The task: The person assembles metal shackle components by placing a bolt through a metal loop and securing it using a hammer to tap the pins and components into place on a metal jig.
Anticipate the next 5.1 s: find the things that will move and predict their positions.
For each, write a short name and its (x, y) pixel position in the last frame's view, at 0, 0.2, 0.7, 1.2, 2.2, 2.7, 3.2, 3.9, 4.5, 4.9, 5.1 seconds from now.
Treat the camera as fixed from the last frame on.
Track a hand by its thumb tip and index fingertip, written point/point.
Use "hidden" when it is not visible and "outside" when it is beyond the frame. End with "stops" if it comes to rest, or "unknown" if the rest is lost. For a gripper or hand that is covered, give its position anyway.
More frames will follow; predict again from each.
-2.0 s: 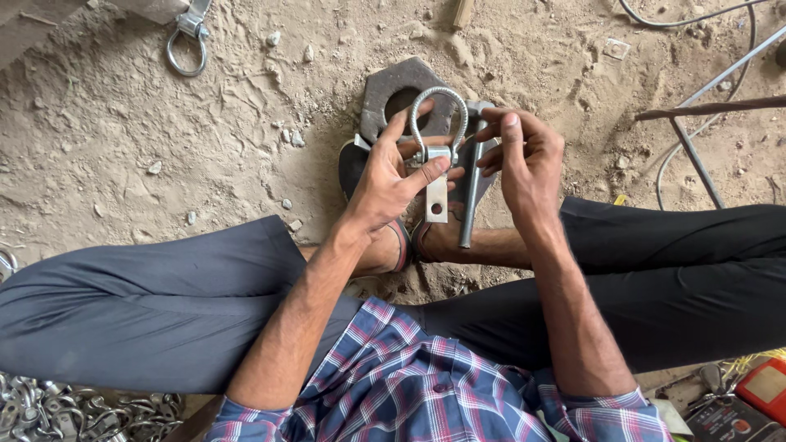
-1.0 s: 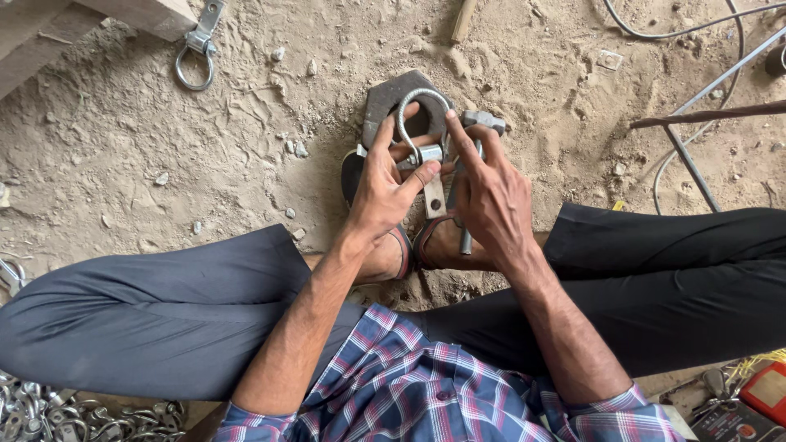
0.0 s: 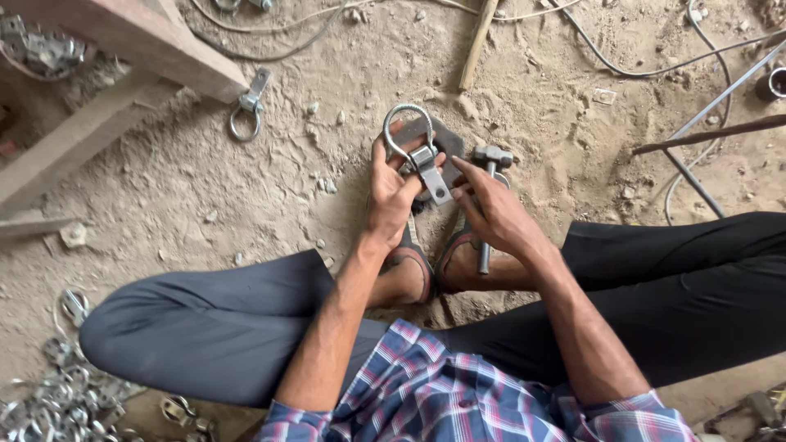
steel shackle with flat tab: (420, 152) (411, 145) (441, 175) (406, 164) stops
ball-peen hammer with metal handle: (489, 200) (489, 200) (489, 200) (479, 206) (494, 188) (464, 163) (474, 172) stops
short steel chisel: hidden hidden hidden hidden hidden (389, 194) (389, 201) (319, 170) (362, 122) (368, 117) (369, 116)
left hand: (423, 173)/(400, 122) (408, 171)/(397, 117) (428, 163)/(435, 164) (394, 146)/(398, 149) (381, 150)/(371, 143) (378, 190)/(368, 181) (380, 189)/(371, 188) (342, 185)/(323, 158) (376, 120)/(371, 115) (381, 117)/(379, 111) (381, 116)/(379, 110)
right hand: (459, 197)/(457, 159) (461, 175)/(448, 141) (462, 180)/(458, 166) (474, 206)/(483, 175) (495, 191)/(498, 170) (464, 177)/(469, 156) (466, 170)/(475, 154) (464, 184)/(466, 180) stops

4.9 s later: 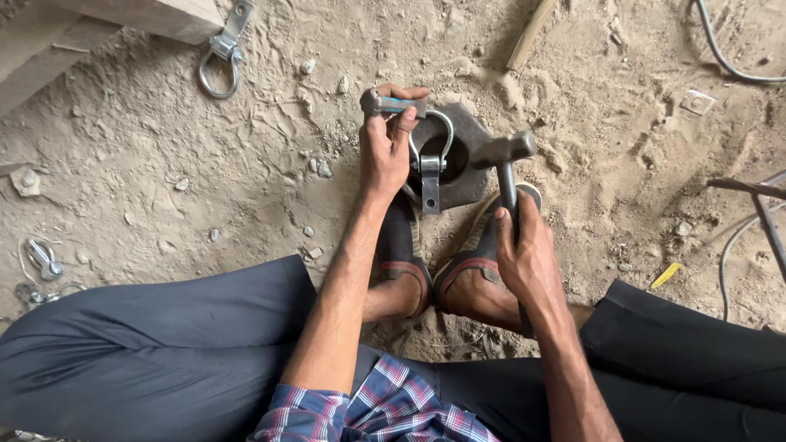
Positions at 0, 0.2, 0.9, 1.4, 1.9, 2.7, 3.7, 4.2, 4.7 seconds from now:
ball-peen hammer with metal handle: (508, 199) (509, 201) (508, 202) (508, 202) (494, 196) (483, 187) (530, 211) (486, 193) (457, 183)
short steel chisel: (393, 106) (394, 105) (396, 105) (405, 105) (418, 119) (429, 118) (396, 99) (423, 116) (421, 131)
left hand: (409, 109)/(408, 98) (410, 108)/(409, 97) (414, 106)/(414, 98) (421, 113)/(426, 100) (430, 121)/(436, 112) (438, 128)/(436, 114) (411, 106)/(413, 92) (429, 116)/(425, 93) (430, 126)/(422, 106)
right hand: (503, 211)/(507, 200) (503, 211)/(510, 200) (503, 211)/(508, 199) (503, 212)/(510, 198) (495, 214)/(501, 184) (484, 211)/(497, 160) (523, 230)/(547, 188) (480, 224)/(497, 171) (456, 214)/(471, 157)

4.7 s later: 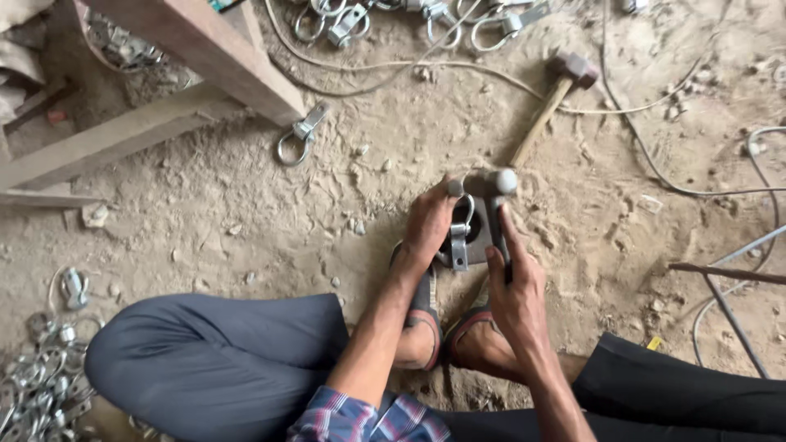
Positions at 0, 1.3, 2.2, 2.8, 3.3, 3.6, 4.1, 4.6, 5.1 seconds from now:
steel shackle with flat tab: (459, 228) (459, 228) (459, 228) (459, 228) (459, 228) (459, 228) (474, 224) (473, 220) (473, 206)
ball-peen hammer with metal handle: (495, 223) (511, 230) (514, 206) (535, 231) (542, 235) (540, 234) (530, 238) (517, 247) (500, 258)
short steel chisel: (454, 192) (433, 178) (457, 185) (420, 174) (432, 180) (421, 179) (446, 175) (443, 184) (435, 165)
left hand: (463, 188)/(456, 173) (446, 180)/(441, 175) (466, 186)/(455, 177) (431, 173)/(424, 168) (445, 182)/(439, 173) (434, 183)/(438, 180) (466, 197)/(442, 175) (459, 187)/(449, 174) (456, 180)/(438, 169)
right hand: (493, 248)/(507, 205) (506, 249)/(518, 217) (513, 244)/(531, 198) (527, 251)/(545, 214) (534, 256)/(553, 221) (532, 255)/(550, 221) (525, 260)/(535, 223) (512, 267)/(522, 231) (502, 285)/(507, 246)

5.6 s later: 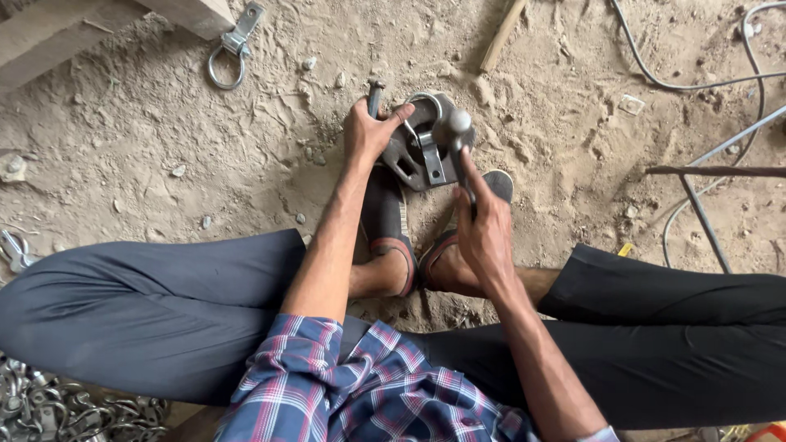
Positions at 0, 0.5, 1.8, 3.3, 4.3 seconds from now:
ball-peen hammer with metal handle: (459, 160) (460, 141) (455, 128) (443, 107) (450, 154)
short steel chisel: (373, 102) (381, 105) (382, 84) (409, 102) (408, 98)
left hand: (412, 109)/(383, 117) (419, 115)/(380, 113) (393, 86)/(390, 76) (420, 105)/(414, 92) (423, 107)/(421, 97)
right hand: (462, 192)/(468, 150) (458, 167)/(469, 128) (456, 156)/(464, 115) (450, 148)/(452, 90) (454, 182)/(457, 143)

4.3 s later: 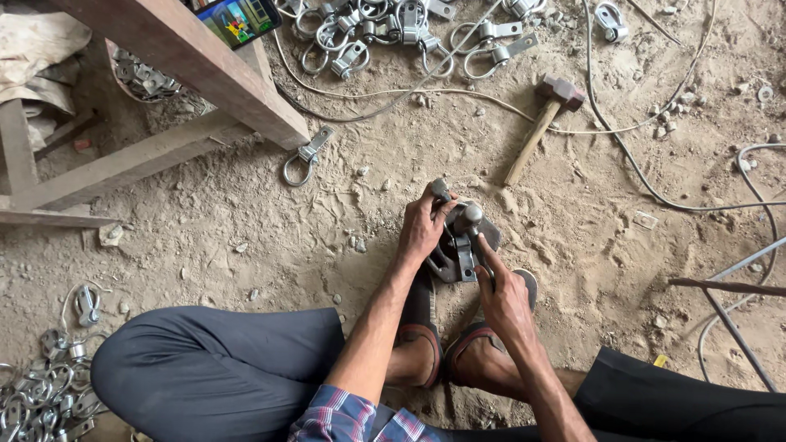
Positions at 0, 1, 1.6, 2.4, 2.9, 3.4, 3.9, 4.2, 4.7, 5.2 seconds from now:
ball-peen hammer with metal handle: (476, 243) (483, 233) (483, 229) (484, 230) (478, 213) (471, 225) (486, 234) (483, 234) stops
short steel chisel: (441, 194) (410, 193) (417, 192) (423, 193) (436, 197) (444, 198) (442, 199) (411, 198) (415, 197) (431, 198)
left hand: (453, 202)/(451, 193) (425, 197)/(422, 190) (429, 196)/(427, 188) (434, 197)/(431, 190) (445, 202)/(438, 189) (449, 203)/(444, 189) (446, 205)/(441, 191) (422, 200)/(416, 191) (426, 200)/(420, 192) (442, 202)/(436, 190)
right hand: (479, 267)/(483, 235) (484, 255)/(491, 220) (482, 255)/(490, 221) (483, 255)/(491, 222) (478, 247)/(487, 208) (478, 257)/(480, 217) (488, 261)/(490, 225) (485, 259)/(490, 224) stops

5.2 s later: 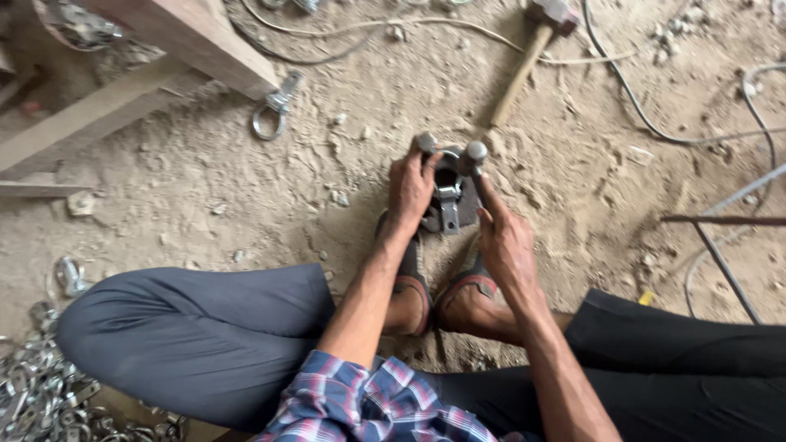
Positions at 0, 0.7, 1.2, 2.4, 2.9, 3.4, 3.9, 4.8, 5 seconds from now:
ball-peen hammer with metal handle: (478, 184) (472, 171) (483, 187) (482, 185) (481, 167) (472, 179) (477, 181) (482, 179) (478, 174)
short steel chisel: (426, 147) (440, 146) (438, 144) (423, 147) (431, 152) (432, 153) (400, 154) (426, 151) (430, 150)
left hand: (438, 151)/(431, 138) (448, 153)/(439, 138) (444, 151)/(436, 136) (435, 150)/(428, 144) (440, 157)/(431, 142) (435, 156)/(428, 142) (413, 154)/(406, 148) (440, 154)/(432, 147) (441, 154)/(433, 147)

